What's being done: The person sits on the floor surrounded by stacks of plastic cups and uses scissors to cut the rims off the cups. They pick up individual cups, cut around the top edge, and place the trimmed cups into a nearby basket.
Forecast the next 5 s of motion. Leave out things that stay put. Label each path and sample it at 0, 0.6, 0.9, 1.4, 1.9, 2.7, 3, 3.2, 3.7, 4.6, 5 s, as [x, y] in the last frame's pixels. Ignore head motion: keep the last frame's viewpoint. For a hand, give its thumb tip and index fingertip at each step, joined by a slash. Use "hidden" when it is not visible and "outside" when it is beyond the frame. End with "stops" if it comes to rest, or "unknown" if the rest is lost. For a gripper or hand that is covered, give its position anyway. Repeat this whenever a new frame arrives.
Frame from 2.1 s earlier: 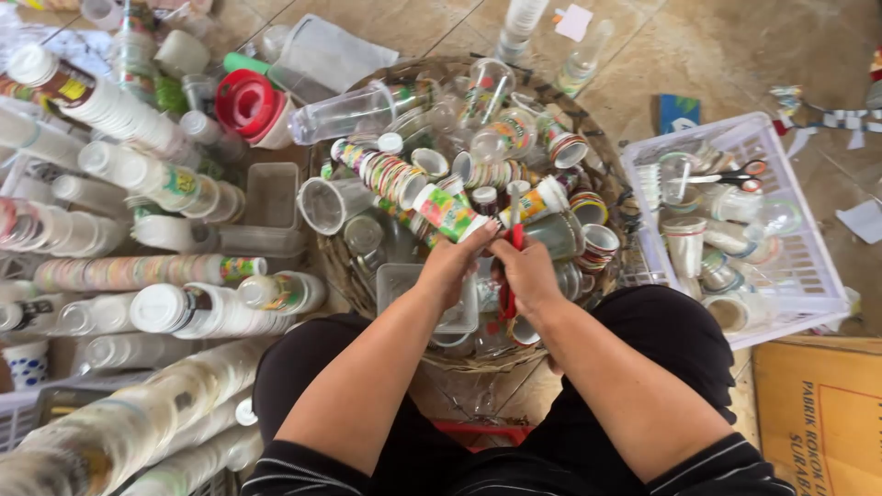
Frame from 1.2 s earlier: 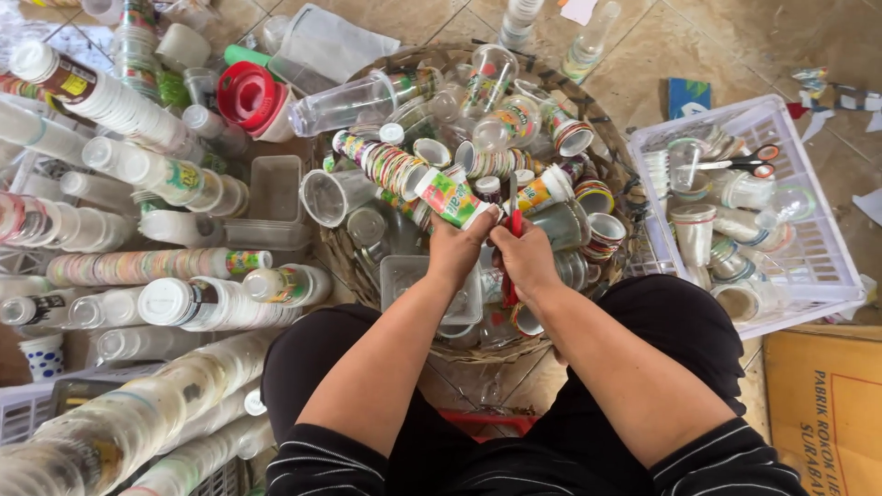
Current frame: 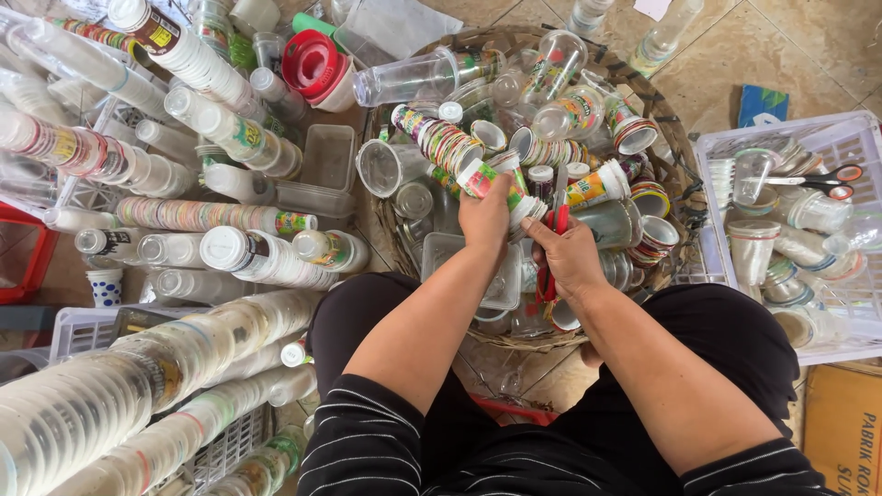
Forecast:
red utility knife: [558, 230] [561, 233] [562, 233] [560, 237] [592, 216] [645, 218] [642, 221] [640, 223] [650, 228] [661, 228] [603, 237]
green printed plastic cup: [499, 193] [499, 212] [501, 211] [500, 205] [521, 175] [510, 204] [495, 179] [486, 171] [478, 163] stops
green printed plastic cup with red rim: [565, 316] [565, 316] [565, 316] [565, 316] [565, 316] [565, 316] [565, 316] [565, 316] [565, 316] [579, 311] [562, 263]
left hand: [514, 174]/[489, 181] [488, 165]/[471, 170] [489, 166]/[470, 170] [481, 156]/[467, 167] [558, 196]/[543, 182] [540, 208]/[503, 212] [514, 172]/[484, 186] [490, 157]/[464, 184] [561, 282]/[552, 275] [554, 282]/[550, 280] [512, 228]/[500, 221]
right hand: [521, 219]/[538, 234] [525, 229]/[538, 238] [527, 227]/[538, 238] [511, 235]/[536, 210] [550, 208]/[571, 195] [625, 186]/[629, 185] [623, 190]/[624, 189] [622, 191]/[623, 191] [634, 193]/[635, 193] [641, 193]/[645, 198] [567, 212]/[572, 208]

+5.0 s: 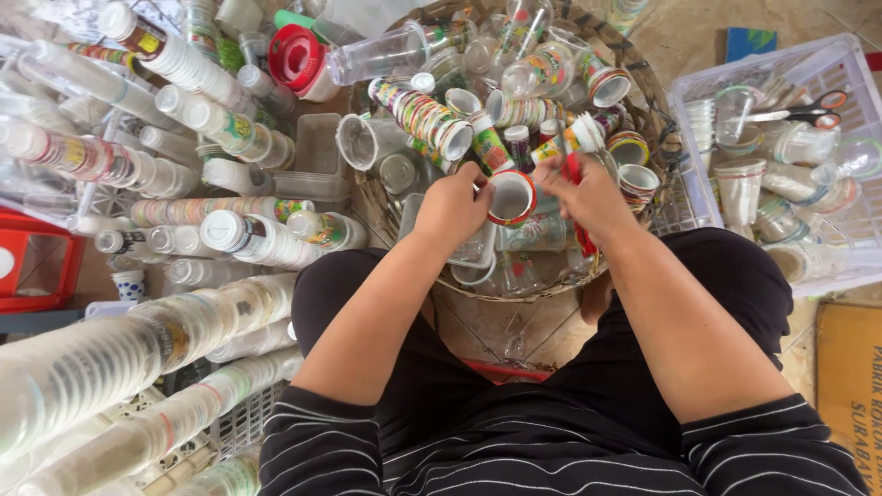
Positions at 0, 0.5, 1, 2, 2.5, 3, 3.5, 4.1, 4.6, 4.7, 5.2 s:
red utility knife: [576, 193] [530, 191] [480, 255] [464, 218] [465, 214] [466, 207] [508, 200] [512, 198] [518, 192] stops
green printed plastic cup with red rim: [510, 198] [466, 197] [401, 206] [415, 233] [422, 233] [426, 234] [411, 195] [430, 212] stops
left hand: [489, 192]/[479, 188] [493, 236]/[464, 162] [409, 182]/[421, 149] [414, 188]/[428, 187] [418, 183]/[441, 194] [420, 187]/[449, 198] [467, 224]/[430, 177] [479, 257]/[441, 177] [407, 183]/[426, 204] [404, 180]/[428, 202] [399, 177]/[418, 192]
right hand: [539, 172]/[546, 169] [499, 185]/[503, 182] [485, 274]/[485, 257] [461, 223]/[452, 182] [457, 218]/[449, 175] [457, 200]/[445, 166] [482, 189]/[478, 179] [469, 223]/[476, 184] [480, 215]/[485, 182] [482, 215]/[489, 182] [487, 211]/[496, 189]

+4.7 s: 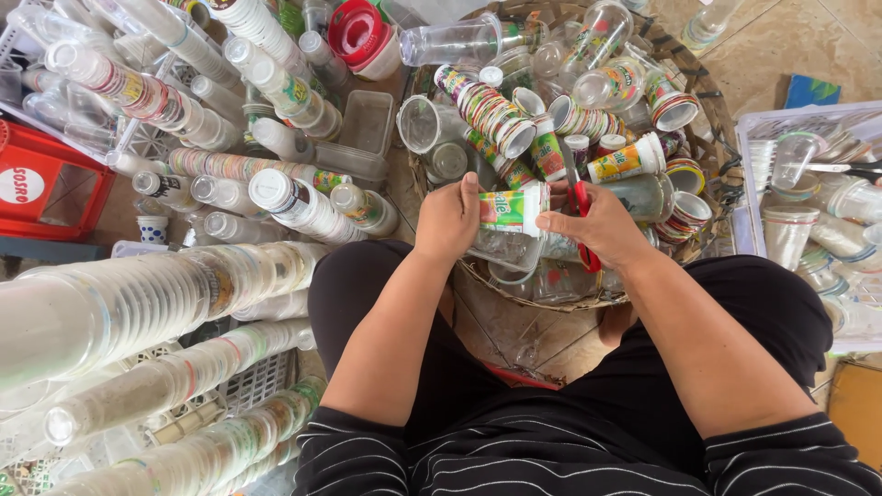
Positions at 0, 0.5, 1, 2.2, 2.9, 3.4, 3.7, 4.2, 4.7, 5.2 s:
red utility knife: [579, 204] [580, 208] [578, 214] [585, 225] [673, 202] [613, 205] [590, 210] [564, 196] [665, 169] [649, 130]
green printed plastic cup with red rim: [510, 209] [500, 216] [507, 217] [540, 210] [625, 161] [557, 180] [528, 166] [503, 163] [506, 147] [506, 147]
tall clear plastic cup: [611, 85] [611, 85] [611, 85] [611, 85] [611, 85] [611, 85] [611, 85] [611, 85] [611, 85] [591, 100]
left hand: [468, 178]/[484, 203] [461, 174]/[475, 192] [476, 182]/[474, 179] [485, 186]/[488, 207] [505, 177]/[496, 169] [487, 183]/[477, 168] [484, 180]/[474, 166] [487, 182]/[476, 162] [550, 221]/[559, 172] [550, 225]/[552, 203]
right hand: [538, 223]/[546, 192] [541, 220]/[550, 200] [543, 226]/[554, 207] [544, 227]/[559, 215] [635, 179]/[662, 176] [576, 188]/[600, 188] [563, 177]/[579, 187] [530, 164]/[557, 166] [636, 177]/[642, 171] [631, 106]/[637, 112]

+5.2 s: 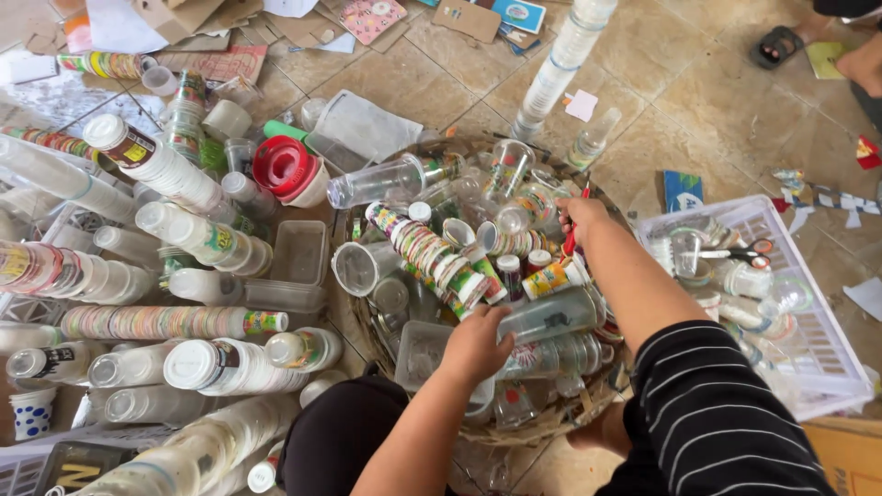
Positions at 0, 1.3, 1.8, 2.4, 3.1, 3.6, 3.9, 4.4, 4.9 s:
red utility knife: [576, 220] [655, 275] [582, 329] [562, 327] [512, 363] [507, 349] [501, 350] [496, 369] [492, 379]
tall clear plastic cup: [529, 214] [597, 263] [544, 378] [526, 389] [434, 371] [432, 372] [424, 375] [422, 426] [418, 433]
left hand: [512, 337]/[509, 311] [547, 332]/[505, 270] [554, 385]/[517, 285] [532, 403]/[489, 291] [495, 335]/[459, 293] [485, 335]/[458, 294] [483, 336]/[465, 302] [474, 364]/[460, 332] [466, 380]/[437, 340]
right hand: [557, 201]/[563, 205] [613, 271]/[621, 265] [553, 336]/[562, 318] [535, 338]/[534, 310] [509, 370]/[494, 328] [505, 355]/[488, 322] [498, 361]/[481, 324] [492, 378]/[476, 340] [489, 393]/[473, 354]

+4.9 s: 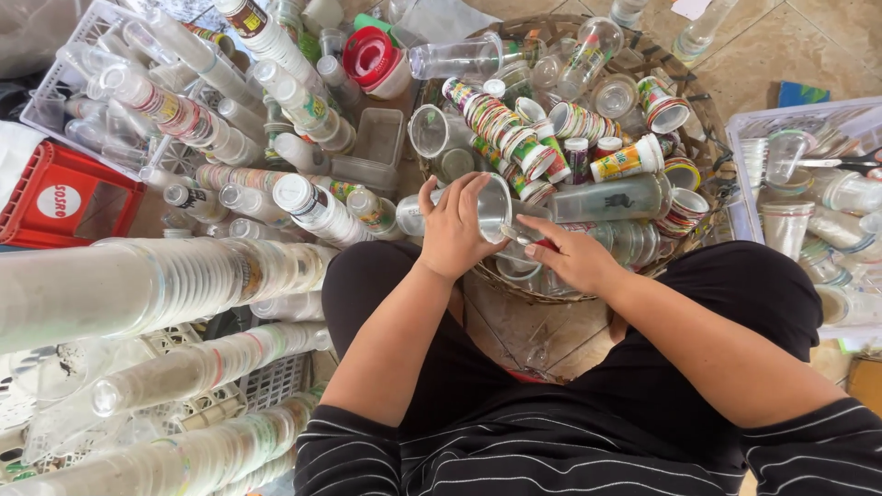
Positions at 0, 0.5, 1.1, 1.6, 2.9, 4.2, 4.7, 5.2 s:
red utility knife: [535, 241] [537, 238] [541, 229] [540, 230] [549, 213] [552, 222] [558, 230] [556, 230]
tall clear plastic cup: [456, 212] [463, 196] [465, 203] [465, 204] [491, 199] [508, 217] [495, 261] [490, 266]
left hand: [510, 232]/[486, 174] [520, 204]/[510, 169] [516, 217]/[498, 164] [518, 203]/[494, 165] [528, 215]/[482, 164] [522, 211]/[473, 162] [512, 214]/[492, 173] [511, 217]/[492, 177]
right hand: [530, 249]/[521, 221] [533, 245]/[522, 219] [535, 237]/[523, 213] [530, 236]/[520, 210] [539, 216]/[532, 190] [550, 225]/[542, 177] [559, 235]/[533, 210] [559, 237]/[530, 216]

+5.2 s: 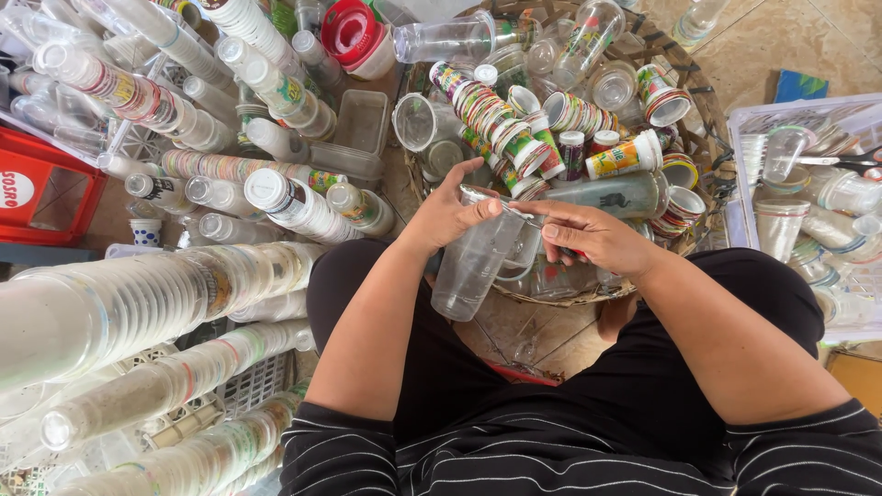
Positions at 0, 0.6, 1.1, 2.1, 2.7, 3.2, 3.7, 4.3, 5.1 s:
red utility knife: [544, 220] [541, 222] [540, 212] [523, 247] [521, 240] [524, 236] [524, 232] stops
tall clear plastic cup: [474, 256] [473, 257] [485, 252] [466, 218] stops
left hand: [497, 206]/[477, 160] [494, 181]/[489, 181] [498, 172]/[482, 170] [509, 244]/[435, 187] [513, 246]/[440, 176] [507, 237]/[444, 175] [506, 239]/[445, 176] [505, 237]/[436, 173] [510, 241]/[444, 173]
right hand: [547, 228]/[517, 205] [541, 225]/[518, 203] [537, 215]/[518, 194] [522, 247]/[510, 204] [516, 244]/[507, 205] [515, 244]/[507, 206] [517, 241]/[508, 204] [519, 237]/[509, 203] [521, 231]/[511, 200]

